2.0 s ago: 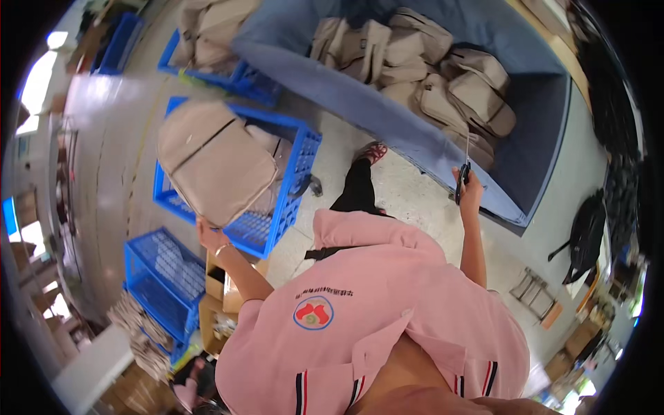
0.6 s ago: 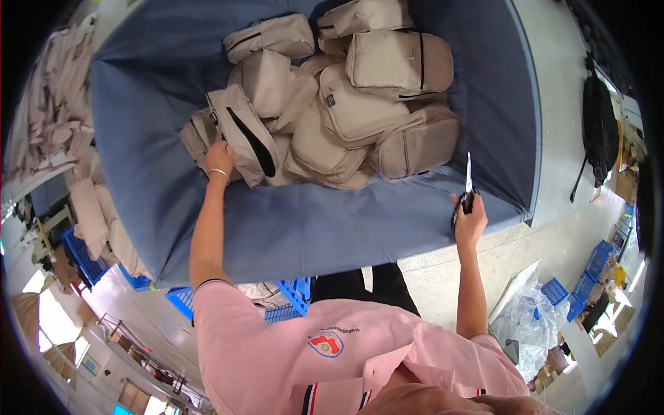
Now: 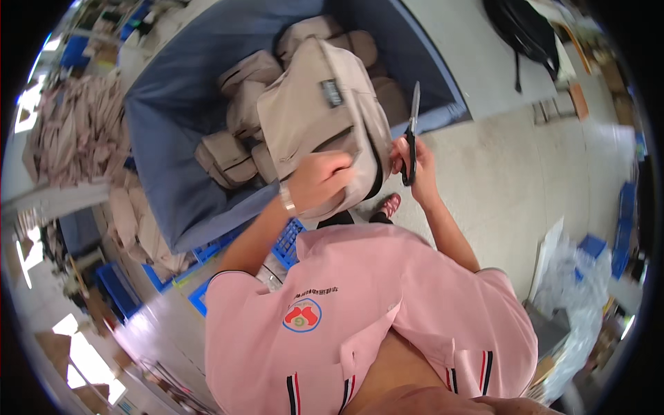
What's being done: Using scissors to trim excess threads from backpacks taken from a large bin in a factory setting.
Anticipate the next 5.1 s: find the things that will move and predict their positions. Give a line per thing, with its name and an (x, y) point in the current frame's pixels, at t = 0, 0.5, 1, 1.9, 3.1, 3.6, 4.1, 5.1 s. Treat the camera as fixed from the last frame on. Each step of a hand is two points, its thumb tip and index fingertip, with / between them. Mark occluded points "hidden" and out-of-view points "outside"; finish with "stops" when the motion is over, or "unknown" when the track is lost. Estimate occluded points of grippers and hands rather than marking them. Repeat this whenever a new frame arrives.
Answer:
black-handled scissors: (411, 135) (422, 165) (423, 167) (421, 156) (464, 164) (409, 165) (409, 158) (400, 154)
beige backpack with black zippers: (322, 124) (369, 136) (364, 140) (365, 141) (369, 142) (339, 150) (344, 154) (336, 151)
left hand: (353, 175)/(339, 175) (410, 198)/(403, 195) (318, 139)/(306, 136) (318, 142)/(307, 140) (288, 147)/(287, 142) (379, 112)/(379, 110) (379, 112)/(377, 110) (373, 114)/(371, 112)
right hand: (400, 141)/(395, 149) (411, 168)/(414, 171) (412, 169)/(424, 177) (411, 160)/(425, 175) (453, 163)/(450, 165) (400, 171)/(412, 169) (400, 172)/(418, 163) (391, 166)/(410, 166)

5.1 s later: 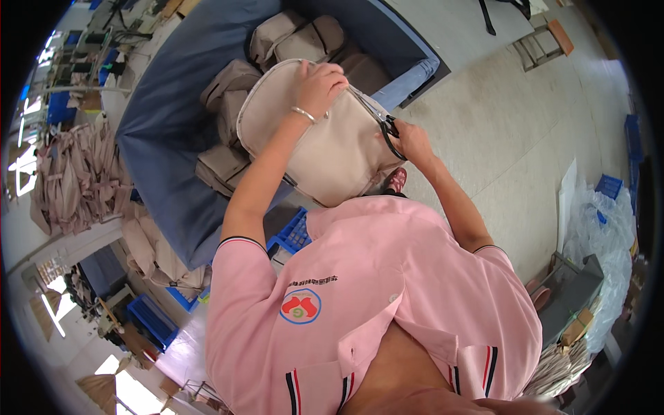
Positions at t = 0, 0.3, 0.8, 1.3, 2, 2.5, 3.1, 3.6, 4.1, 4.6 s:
black-handled scissors: (383, 122) (383, 126) (445, 119) (436, 128) (398, 108) (393, 108) (395, 101) (399, 98) (422, 89) (374, 107)
beige backpack with black zippers: (316, 133) (317, 133) (229, 108) (343, 121) (334, 125) (335, 125) (338, 125) (336, 127) (285, 154) (291, 171)
left hand: (343, 88)/(342, 86) (249, 107)/(233, 108) (173, 148)/(167, 157) (375, 187)/(374, 185) (370, 190)/(371, 178) (369, 191)/(370, 179) (373, 187)/(372, 176) (373, 202)/(370, 193) (308, 220)/(299, 209) (244, 138)/(249, 126)
right hand: (377, 136)/(397, 132) (378, 139)/(396, 135) (435, 124)/(436, 129) (428, 132)/(432, 146) (391, 121)/(417, 115) (386, 119)/(412, 122) (384, 113)/(412, 112) (386, 108)/(407, 114) (408, 95)/(414, 103) (366, 123)/(370, 124)

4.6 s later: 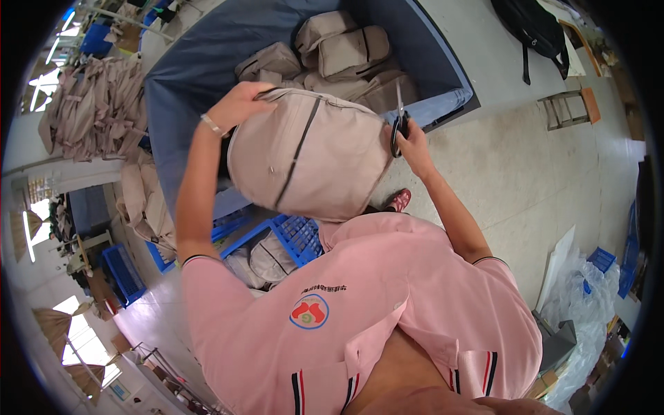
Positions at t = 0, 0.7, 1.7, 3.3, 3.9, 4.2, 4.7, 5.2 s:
black-handled scissors: (400, 116) (364, 113) (376, 125) (389, 111) (349, 109) (358, 95) (402, 89) (401, 100)
beige backpack with black zippers: (309, 154) (321, 146) (322, 146) (325, 140) (246, 242) (245, 280) (254, 221) hidden
left hand: (275, 107)/(282, 99) (333, 95)/(330, 93) (332, 92)/(333, 93) (318, 181)/(312, 182) (262, 271)/(260, 265) (263, 305)/(260, 308) (266, 128)/(268, 132) (367, 132)/(351, 127)
right hand: (390, 129)/(393, 131) (362, 123)/(375, 120) (372, 141)/(395, 128) (383, 124)/(394, 122) (343, 114)/(350, 121) (352, 105)/(360, 111) (393, 95)/(406, 99) (388, 106)/(402, 104)

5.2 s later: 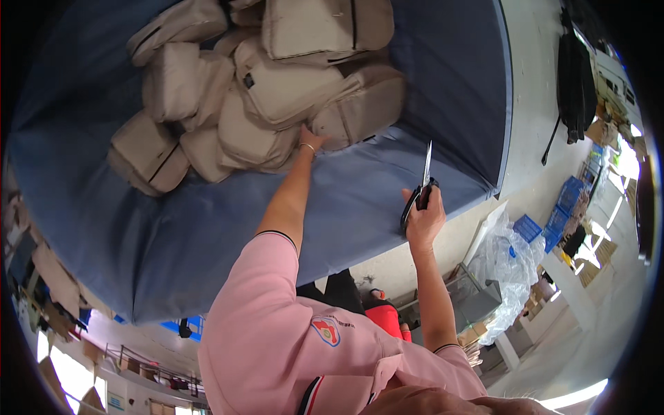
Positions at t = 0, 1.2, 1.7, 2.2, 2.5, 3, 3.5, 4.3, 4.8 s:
black-handled scissors: (425, 187) (473, 259) (472, 268) (445, 251) (439, 239) (449, 230) (453, 244) (447, 235) (438, 246)
beige backpack with beige zippers: (358, 106) (513, 396) (464, 344) (433, 304) (422, 287) (419, 290) (424, 306) (417, 295) (446, 400)
left hand: (327, 135)/(302, 122) (408, 358)/(416, 341) (473, 339)/(469, 315) (442, 201)/(456, 170) (454, 196)/(486, 188) (455, 196)/(457, 188) (455, 217)/(454, 210) (301, 257)/(296, 248) (352, 347)/(349, 345)
right hand: (403, 190)/(424, 194) (468, 257)/(467, 250) (463, 273)/(457, 264) (435, 256)/(437, 249) (433, 243)/(436, 242) (430, 236)/(436, 233) (439, 253)/(441, 247) (433, 243)/(436, 239) (430, 248)/(424, 243)

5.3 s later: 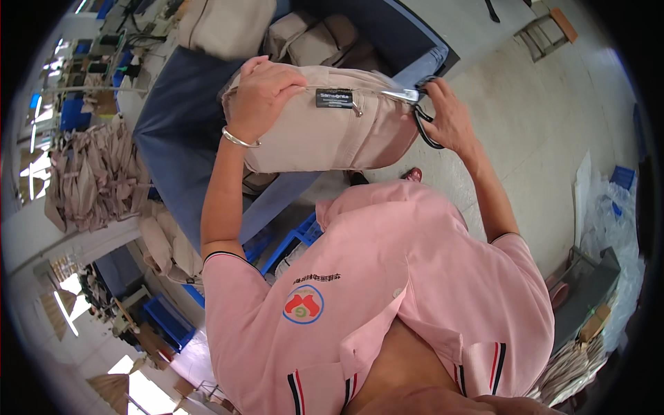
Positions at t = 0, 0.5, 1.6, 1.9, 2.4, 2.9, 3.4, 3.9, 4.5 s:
black-handled scissors: (412, 98) (384, 103) (450, 105) (461, 118) (391, 82) (355, 94) (371, 76) (374, 84) (366, 78)
beige backpack with beige zippers: (322, 119) (321, 122) (370, 104) (332, 91) (234, 266) (241, 348) hidden hidden hidden
beige backpack with black zippers: hidden hidden hidden hidden (294, 117) (294, 117) (294, 117) (302, 115) (272, 108)
left hand: (301, 87)/(299, 84) (300, 93)/(300, 89) (378, 148)/(376, 145) (317, 125)/(314, 124) (227, 295)/(224, 296) (258, 377)/(261, 379) (216, 246)/(215, 246) (349, 119)/(324, 111) (255, 110)/(253, 113)
right hand: (411, 112)/(427, 91) (392, 122)/(407, 100) (439, 102)/(433, 114) (452, 107)/(445, 114) (379, 88)/(387, 97) (345, 101)/(352, 103) (363, 86)/(379, 84) (368, 90)/(378, 87) (359, 87)/(372, 85)

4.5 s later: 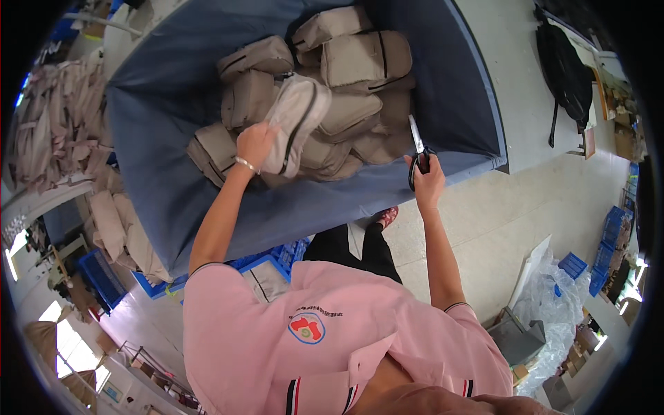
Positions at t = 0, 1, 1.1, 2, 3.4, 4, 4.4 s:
black-handled scissors: (420, 151) (453, 215) (452, 208) (456, 195) (454, 124) (456, 127) (458, 127)
beige backpack with black zippers: (293, 124) (388, 181) (388, 180) (388, 178) (380, 170) stops
left hand: (276, 126)/(269, 124) (398, 259)/(416, 250) (396, 259)/(415, 249) (395, 257)/(413, 245) (385, 247)/(401, 237) stops
right hand: (410, 158)/(422, 162) (446, 229)/(456, 222) (444, 226)/(454, 218) (446, 205)/(451, 208) (444, 133)/(454, 136) (446, 138)/(453, 137) (447, 137)/(455, 138)

